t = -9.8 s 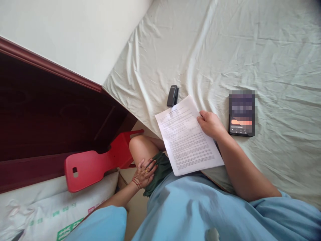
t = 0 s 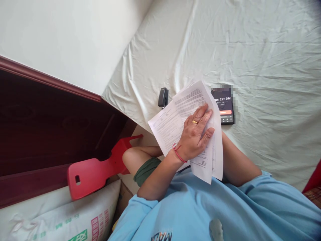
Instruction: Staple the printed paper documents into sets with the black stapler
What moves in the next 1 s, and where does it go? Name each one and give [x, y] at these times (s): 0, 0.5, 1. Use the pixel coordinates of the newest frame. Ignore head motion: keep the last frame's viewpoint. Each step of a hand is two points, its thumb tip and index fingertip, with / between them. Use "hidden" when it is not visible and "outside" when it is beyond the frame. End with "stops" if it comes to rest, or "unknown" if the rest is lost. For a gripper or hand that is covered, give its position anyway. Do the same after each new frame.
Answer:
stack of printed white papers: [187, 131] [187, 128] [176, 137]
left hand: [214, 130]/[216, 109] [203, 125]/[207, 113] [164, 142]/[161, 144]

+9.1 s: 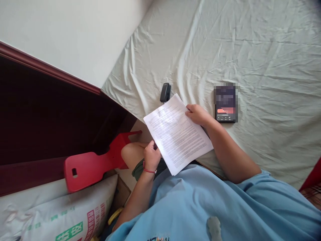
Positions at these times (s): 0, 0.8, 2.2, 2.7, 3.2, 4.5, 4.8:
stack of printed white papers: [178, 135] [178, 135] [178, 132] [187, 126] [182, 132] [170, 126] [170, 126]
left hand: [161, 145]/[161, 145] [162, 145]/[163, 149] [177, 141]/[179, 142] [204, 152]/[206, 136] [181, 138]/[181, 128] [156, 131]/[152, 124] [159, 129]/[155, 122]

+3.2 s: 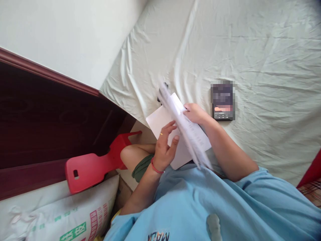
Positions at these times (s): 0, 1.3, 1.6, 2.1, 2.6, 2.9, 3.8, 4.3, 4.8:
stack of printed white papers: [179, 131] [167, 126] [167, 125] [170, 126] [170, 128] [170, 130] [182, 137] [182, 136] [183, 139]
left hand: [178, 137]/[178, 127] [153, 131]/[150, 124] [156, 128]/[152, 122] [155, 125]/[156, 121] [155, 130]/[154, 123] [155, 130]/[154, 119] [166, 117]/[170, 118] [167, 117]/[170, 117] [166, 118]/[170, 121]

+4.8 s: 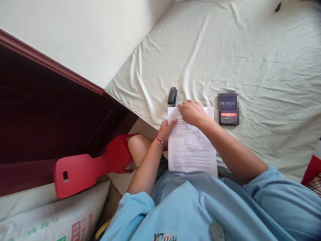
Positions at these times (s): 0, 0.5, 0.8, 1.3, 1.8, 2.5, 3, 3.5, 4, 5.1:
stack of printed white papers: [192, 140] [191, 142] [191, 141] [189, 141] [190, 142] [188, 141] [183, 137] [182, 131] [185, 135] [186, 132]
left hand: [177, 119]/[179, 123] [171, 116]/[176, 121] [169, 116]/[176, 119] [168, 114]/[174, 115] [167, 112]/[174, 114] [164, 112]/[171, 116] [156, 113]/[163, 117] [159, 116]/[164, 116] [165, 128]/[167, 130] [164, 117]/[165, 122]
right hand: [181, 109]/[179, 110] [174, 111]/[173, 113] [172, 110]/[171, 111] [170, 109]/[171, 113] [172, 113]/[171, 114] [171, 112]/[171, 115] [193, 106]/[191, 102] [194, 112]/[194, 117] [196, 113]/[195, 117] unknown

